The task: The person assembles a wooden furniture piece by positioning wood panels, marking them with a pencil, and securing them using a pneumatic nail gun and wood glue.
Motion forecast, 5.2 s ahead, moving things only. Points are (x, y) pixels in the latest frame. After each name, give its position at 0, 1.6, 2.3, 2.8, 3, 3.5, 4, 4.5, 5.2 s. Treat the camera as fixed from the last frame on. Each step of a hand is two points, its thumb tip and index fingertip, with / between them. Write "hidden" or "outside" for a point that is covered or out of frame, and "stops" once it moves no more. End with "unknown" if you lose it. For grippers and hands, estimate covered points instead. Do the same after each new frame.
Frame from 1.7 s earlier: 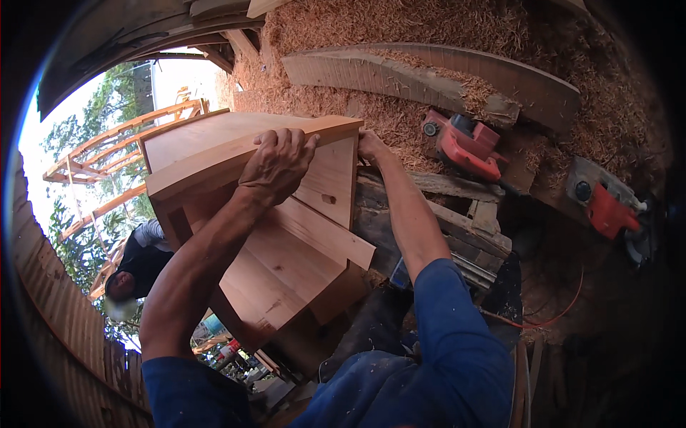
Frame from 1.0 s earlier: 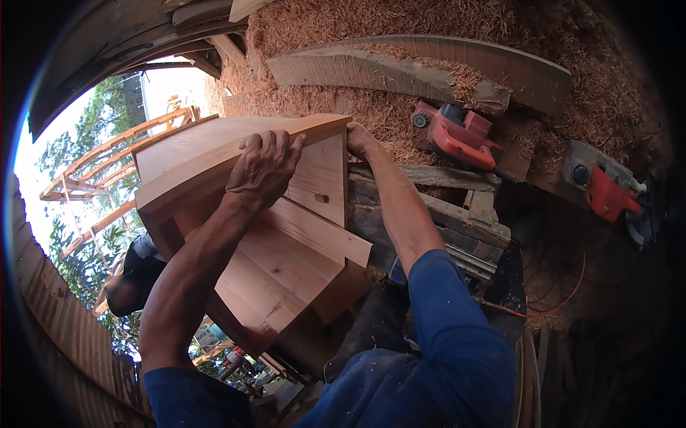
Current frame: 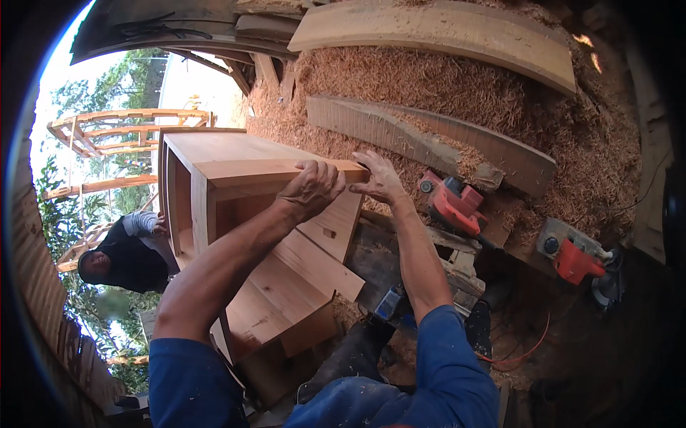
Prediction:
thick light wooden board: (281, 171) (446, 314) (388, 369) (412, 424) outside outside (490, 412) outside outside
thin light wooden board with a knot: (314, 265) (314, 265) (314, 265) (314, 265) (314, 265) (314, 265) (314, 265) (299, 260) hidden
dark pencil: hidden (484, 360) (421, 418) outside outside outside outside outside outside
left hand: (327, 189)/(334, 171) (411, 325)/(431, 307) (379, 354)/(397, 335) (414, 405)/(431, 386) (421, 411)/(441, 389) outside/(442, 404) (360, 243)/(336, 264) (332, 260)/(338, 266) outside
right hand: (349, 187)/(351, 157) (446, 361)/(450, 344) (382, 407)/(394, 381) outside/(417, 427) outside outside outside outside outside

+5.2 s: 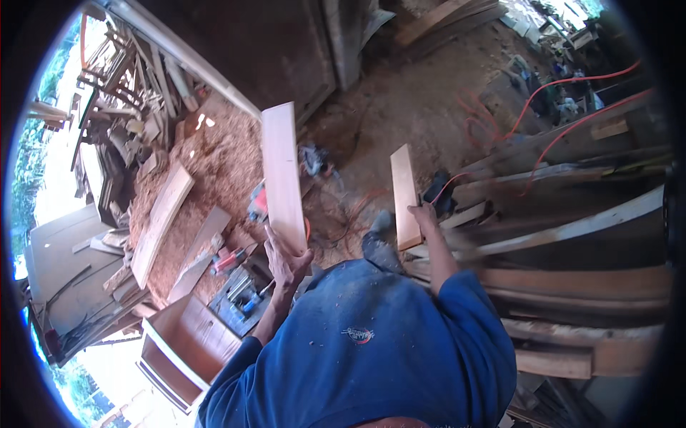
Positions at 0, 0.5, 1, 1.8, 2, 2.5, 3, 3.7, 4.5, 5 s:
thick light wooden board: (405, 197) (451, 155) (453, 150) (510, 34) (520, 36) (524, 52) (532, 37) (540, 6) outside outside
thin light wooden board with a knot: (282, 177) (415, 78) (388, 52) (453, 10) (462, 5) outside outside outside outside outside
dark pencil: (419, 200) hidden hidden (516, 45) (527, 48) hidden hidden (545, 10) outside outside
left hand: (308, 251)/(264, 227) (377, 151)/(365, 121) (366, 73)/(364, 74) (433, 15)/(424, 16) (449, 11)/(440, 11) outside outside outside outside outside
right hand: (408, 207)/(411, 205) (455, 180)/(459, 178) (453, 158)/(456, 160) (511, 41)/(511, 44) (522, 44)/(521, 46) (527, 54)/(527, 57) (535, 39)/(537, 41) (542, 9)/(542, 9) outside outside

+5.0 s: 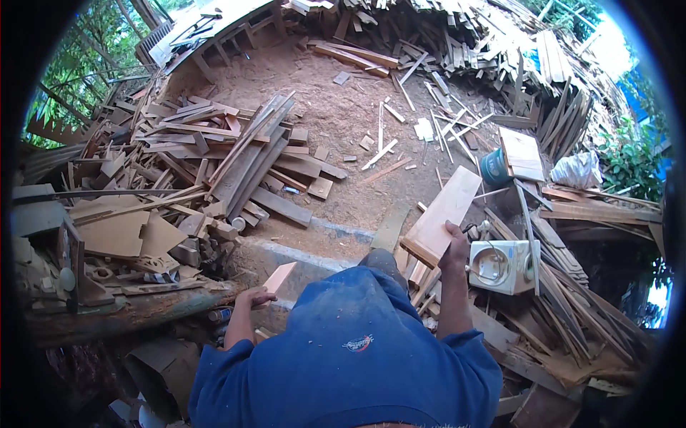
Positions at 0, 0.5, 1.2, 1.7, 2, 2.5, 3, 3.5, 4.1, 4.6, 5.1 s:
thick light wooden board: (443, 216) (372, 75) (317, 9) (264, 4) (240, 19) (230, 33) (222, 44) (219, 30) stops
thin light wooden board with a knot: (277, 280) (308, 158) (278, 56) (269, 52) (294, 61) (300, 47) hidden hidden (246, 22) (242, 9) outside
dark pencil: (454, 203) (393, 82) (332, 9) hidden hidden hidden (228, 41) outside outside outside hidden
left hand: (275, 300)/(268, 296) (311, 170)/(306, 172) (277, 61)/(271, 65) (280, 47)/(270, 64) (301, 51)/(305, 60) (306, 41)/(312, 45) (306, 37)/(310, 44) (292, 45)/(292, 57) (254, 18)/(245, 31) (251, 14)/(236, 16) (251, 4)/(244, 1)
right hand: (446, 224)/(442, 217) (382, 88)/(376, 85) (327, 12)/(327, 15) (272, 2)/(269, 6) (243, 15)/(242, 17) (229, 33)/(227, 33) (231, 42)/(230, 42) outside outside outside outside

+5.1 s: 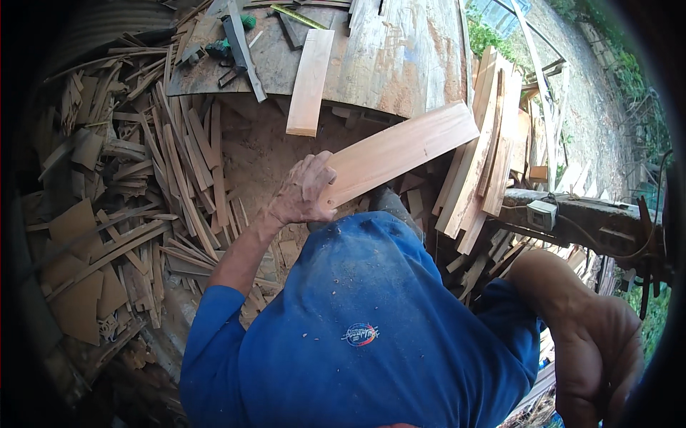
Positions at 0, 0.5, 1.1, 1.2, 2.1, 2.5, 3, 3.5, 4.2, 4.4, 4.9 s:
thin light wooden board with a knot: (399, 152) (434, 109) (424, 69) (428, 71) (425, 73) (427, 73) (426, 71) (421, 50) (419, 32) stops
left hand: (328, 210)/(330, 178) (382, 138)/(389, 111) (366, 80)/(371, 64) (368, 78)/(372, 64) (363, 68)/(366, 59) (368, 71)/(371, 62) (368, 72)/(372, 63) (364, 48)/(368, 44) (366, 30)/(368, 26) stops

